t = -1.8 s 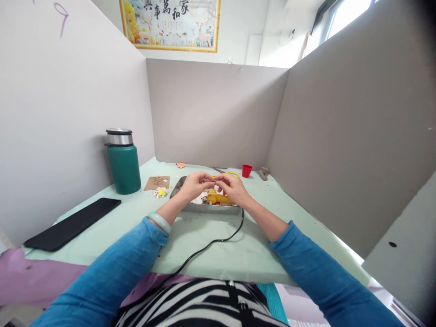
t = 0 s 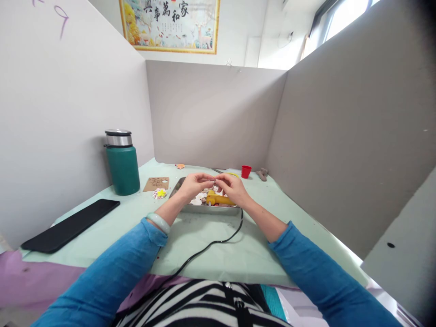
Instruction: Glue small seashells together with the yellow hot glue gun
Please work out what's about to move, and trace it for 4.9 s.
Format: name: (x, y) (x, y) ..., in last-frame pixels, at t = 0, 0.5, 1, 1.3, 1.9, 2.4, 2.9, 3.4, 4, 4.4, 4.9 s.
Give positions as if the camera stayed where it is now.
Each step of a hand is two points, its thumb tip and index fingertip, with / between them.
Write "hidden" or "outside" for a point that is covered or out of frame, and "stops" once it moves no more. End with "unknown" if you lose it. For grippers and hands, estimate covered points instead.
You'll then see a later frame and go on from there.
small white seashell piece: (215, 181) (214, 181) (214, 181) (214, 181) (215, 176) (215, 179) (216, 177) (221, 176) (223, 177) (246, 193) hidden
left hand: (215, 184)/(214, 180) (216, 183)/(214, 180) (214, 182)/(214, 179) (214, 182)/(214, 179) (215, 181)/(214, 175) (214, 180)/(215, 179) (218, 178)/(216, 178) (221, 179)/(219, 177) (223, 178)/(221, 177) (213, 178)/(211, 178) (220, 184)/(219, 184)
right hand: (217, 181)/(213, 181) (217, 182)/(214, 180) (217, 181)/(215, 180) (217, 181)/(216, 180) (219, 178)/(217, 178) (217, 180)/(217, 179) (218, 177)/(217, 175) (223, 177)/(221, 173) (226, 178)/(225, 174) (245, 193)/(248, 190) (221, 187)/(219, 181)

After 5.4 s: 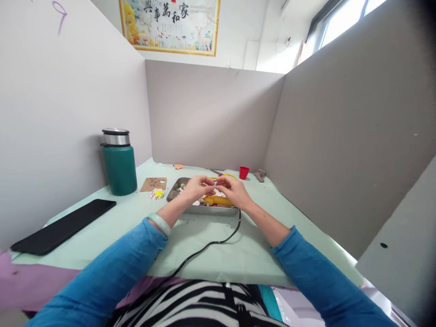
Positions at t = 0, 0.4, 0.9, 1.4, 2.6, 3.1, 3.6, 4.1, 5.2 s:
yellow hot glue gun: (215, 200) (215, 200) (215, 200) (215, 200) (226, 170) (229, 173) stops
small white seashell cluster: (215, 183) (214, 184) (214, 185) (213, 183) (195, 172) (203, 175) stops
left hand: (217, 188)/(214, 185) (215, 186)/(213, 186) (215, 184)/(213, 186) (214, 184)/(212, 183) (198, 173)/(195, 173) (203, 175)/(203, 175) stops
right hand: (217, 187)/(215, 183) (216, 188)/(214, 183) (216, 187)/(215, 184) (218, 186)/(215, 183) (227, 175)/(227, 181) (228, 182)/(223, 184) (229, 184)/(223, 186) stops

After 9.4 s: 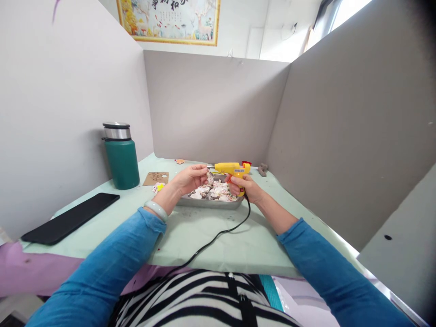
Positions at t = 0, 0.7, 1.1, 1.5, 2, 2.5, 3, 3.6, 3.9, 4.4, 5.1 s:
yellow hot glue gun: (232, 169) (232, 168) (232, 169) (233, 169) (233, 167) (223, 192) stops
small white seashell cluster: (207, 169) (207, 168) (206, 167) (208, 170) (200, 165) (204, 167) (215, 175) (216, 176) (219, 181) stops
left hand: (209, 171)/(206, 172) (208, 170)/(206, 171) (208, 168)/(206, 169) (210, 171)/(207, 173) (201, 163)/(196, 165) (205, 167)/(203, 169) (212, 172)/(213, 174) (215, 176)/(213, 176) (218, 179)/(216, 179) stops
right hand: (231, 179)/(226, 181) (232, 179)/(227, 181) (232, 179)/(226, 182) (232, 178)/(227, 181) (231, 176)/(231, 181) (224, 198)/(228, 195) (218, 178)/(220, 180) (226, 175)/(224, 173) (223, 179)/(223, 177) stops

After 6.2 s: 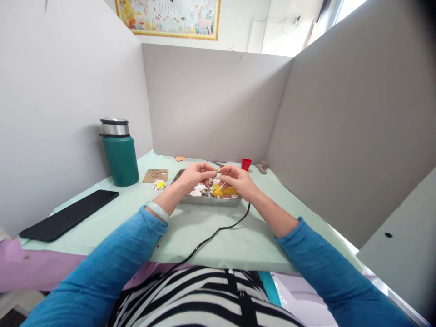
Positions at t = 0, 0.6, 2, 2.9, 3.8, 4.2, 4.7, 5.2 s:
small white seashell cluster: (219, 174) (220, 174) (220, 175) (219, 174) (248, 173) (247, 188) (248, 190) (250, 190)
right hand: (220, 178)/(220, 173) (221, 177)/(222, 174) (223, 176)/(221, 173) (221, 178)/(223, 180) (246, 175)/(253, 176) (248, 190)/(251, 188) (245, 191)/(250, 189) (248, 184)/(251, 184)

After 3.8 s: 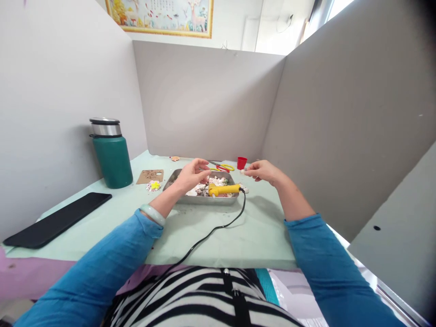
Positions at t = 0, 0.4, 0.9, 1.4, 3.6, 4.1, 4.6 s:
small white seashell cluster: (243, 172) (243, 186) (244, 188) (246, 189) hidden hidden hidden
left hand: (212, 171)/(209, 165) (211, 171)/(207, 165) (211, 173)/(208, 166) (209, 171)/(204, 171) (176, 160)/(176, 162) stops
right hand: (241, 173)/(248, 174) (243, 188)/(247, 187) (241, 190)/(245, 187) (243, 183)/(247, 183) unknown

